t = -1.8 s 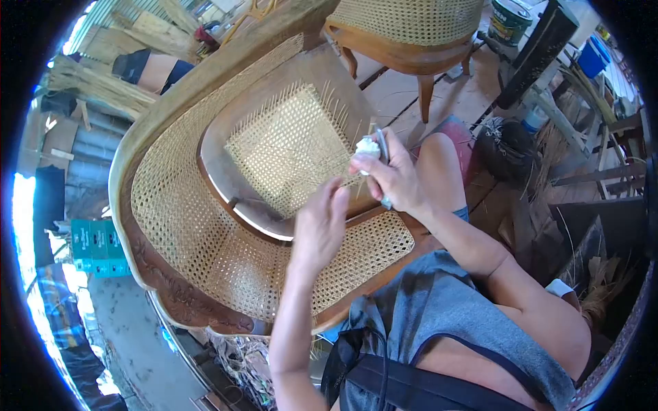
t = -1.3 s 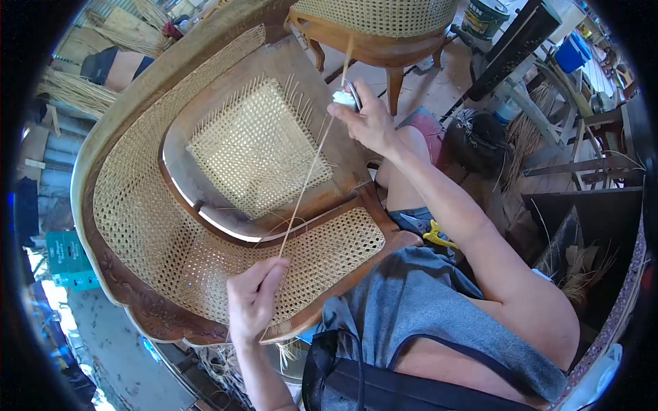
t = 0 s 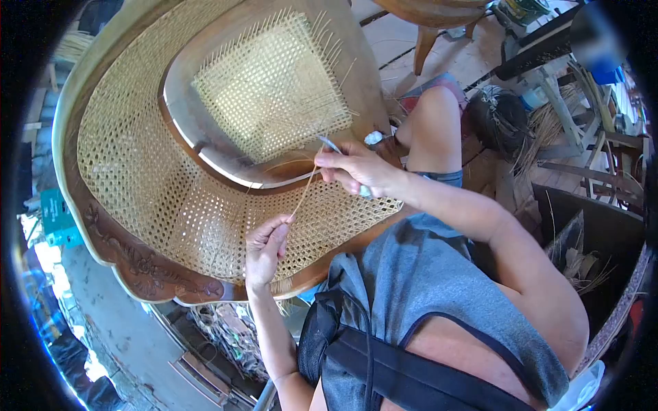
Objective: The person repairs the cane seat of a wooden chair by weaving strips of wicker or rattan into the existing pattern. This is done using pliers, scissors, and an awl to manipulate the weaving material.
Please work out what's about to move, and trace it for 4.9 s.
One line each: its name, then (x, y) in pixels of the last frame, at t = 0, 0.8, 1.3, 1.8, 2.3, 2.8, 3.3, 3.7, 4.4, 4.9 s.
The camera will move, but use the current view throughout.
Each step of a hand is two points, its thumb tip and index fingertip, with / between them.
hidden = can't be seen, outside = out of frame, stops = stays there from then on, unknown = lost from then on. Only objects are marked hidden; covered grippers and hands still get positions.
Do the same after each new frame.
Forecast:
thin rattan strand: (304, 193) (362, 92) (388, 105) (398, 83) (363, 114) (366, 107) (387, 124) (386, 94) (412, 99) (396, 112)
metal awl with pale wrapped end: (342, 161) (475, 57) (434, 99) (519, 43) (443, 78) (479, 47) (437, 101) (492, 56) (480, 81) (490, 82)
left hand: (284, 226)/(290, 218) (276, 182)/(281, 178) (380, 115)/(383, 111) (341, 126)/(344, 122) (364, 117)/(366, 114) (349, 129)/(354, 122) (399, 108)/(403, 104) (340, 131)/(342, 128) (406, 106)/(410, 103) (382, 127)/(383, 121)
right hand: (321, 159)/(317, 165) (459, 26)/(458, 25) (413, 82)/(409, 87) (522, 23)/(517, 21) (418, 60)/(414, 69) (466, 27)/(462, 31) (410, 90)/(409, 97) (475, 34)/(471, 39) (455, 60)/(454, 69) (473, 61)/(467, 66)

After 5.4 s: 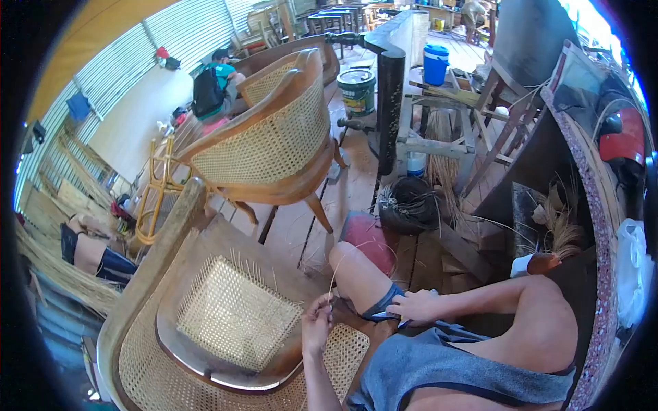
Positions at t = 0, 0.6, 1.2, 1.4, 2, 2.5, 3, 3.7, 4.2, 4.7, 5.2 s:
thin rattan strand: (330, 293) (334, 316) (321, 328) (314, 335) (273, 354) (275, 363) (277, 364) (280, 376) stops
metal awl with pale wrapped end: (406, 320) hidden hidden hidden hidden (293, 336) (285, 338) (285, 338) (301, 340) (304, 337) (305, 336)
yellow-handled snips: (398, 307) (393, 307) (376, 296) (380, 288) (399, 313) hidden hidden (395, 317) stops
left hand: (328, 304)/(331, 295) (332, 314)/(336, 311) (347, 300)/(349, 302) (348, 305)/(351, 305) (278, 342)/(276, 339) (274, 363)/(272, 360) (280, 350)/(278, 349) stops
right hand: (405, 324)/(389, 313) (399, 324)/(386, 321) (376, 309)/(375, 298) (381, 304)/(381, 292) (383, 311)/(373, 299) (293, 338)/(302, 335) (291, 339)/(294, 336) stops

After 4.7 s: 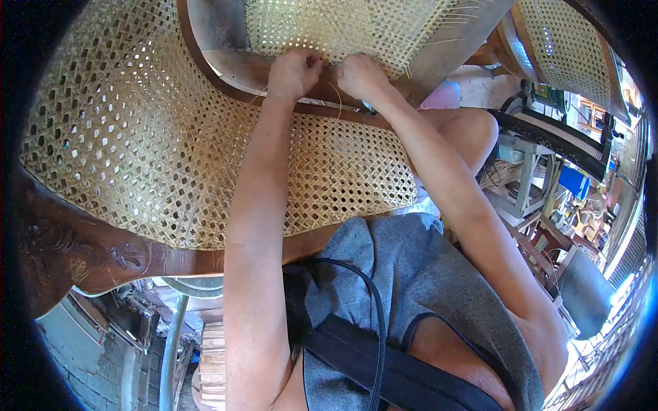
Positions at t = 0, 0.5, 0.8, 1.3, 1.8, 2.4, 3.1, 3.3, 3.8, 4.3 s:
thin rattan strand: (264, 89) (270, 87) (275, 89) (274, 96) (275, 83) (282, 95) (276, 98) (275, 99) (278, 96) (290, 91)
metal awl with pale wrapped end: (361, 97) (363, 97) (362, 94) (363, 98) (341, 63) (368, 59) (342, 62) (345, 58) (345, 58) hidden
left hand: (320, 61)/(317, 59) (321, 62)/(319, 57) (324, 63)/(322, 59) (317, 64)/(317, 56) (323, 61)/(319, 60) (334, 58)/(329, 57) (324, 61)/(318, 61) (324, 58)/(317, 58) (331, 60)/(327, 60) (335, 63)/(331, 61)
right hand: (343, 75)/(348, 76) (346, 75)/(347, 76) (345, 76)/(348, 74) (344, 72)/(346, 74) (343, 63)/(354, 68) (368, 67)/(373, 71) (353, 70)/(352, 67) (354, 71)/(354, 68) (354, 67)/(354, 70) (430, 56)/(433, 60)

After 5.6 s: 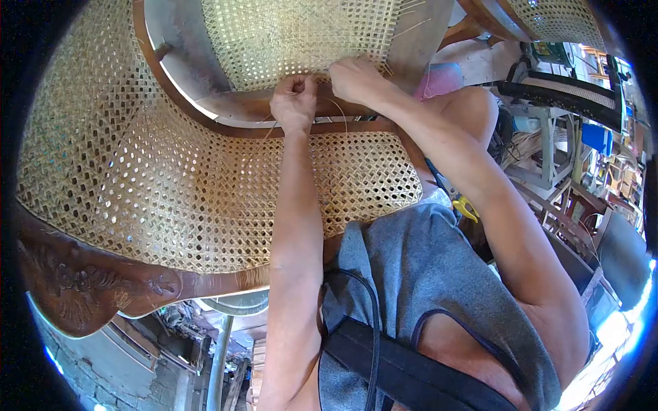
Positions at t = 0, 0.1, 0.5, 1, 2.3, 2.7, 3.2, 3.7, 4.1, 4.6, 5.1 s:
thin rattan strand: (275, 124) (274, 126) (278, 120) (284, 111) (279, 118) (283, 113) (285, 111) (307, 88) (305, 92) (315, 75) (390, 38)
metal awl with pale wrapped end: (328, 72) (326, 72) (331, 72) hidden (330, 69) (336, 68) hidden hidden hidden (392, 17) (439, 31)
left hand: (309, 78)/(307, 82) (310, 76)/(305, 80) (321, 74)/(314, 73) (322, 74)/(317, 69) (313, 71)/(309, 73) (322, 70)/(318, 70) (323, 77)/(317, 74) (295, 98)/(292, 96) (289, 105)/(286, 103) (296, 92)/(291, 91) (393, 42)/(386, 40)
right hand: (343, 81)/(340, 76) (341, 80)/(339, 77) (340, 73)/(342, 73) (388, 40)/(401, 52) (344, 75)/(345, 72) (350, 71)/(348, 69) (392, 46)/(406, 56) (341, 80)/(332, 74) (368, 64)/(356, 57) (384, 27)/(385, 21) (425, 25)/(427, 18)

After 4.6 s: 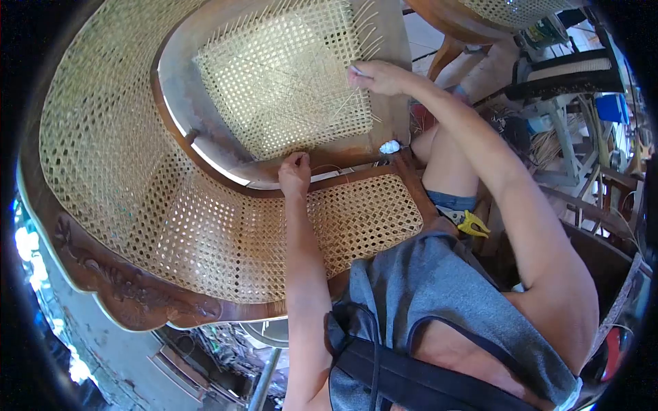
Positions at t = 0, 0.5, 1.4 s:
thin rattan strand: (314, 139) (356, 96) (293, 171)
metal awl with pale wrapped end: (360, 72) (394, 74) (328, 128)
left hand: (304, 155)/(301, 155) (360, 97)/(356, 97) (318, 132)/(314, 134)
right hand: (355, 83)/(356, 77) (379, 74)/(381, 64) (337, 126)/(340, 125)

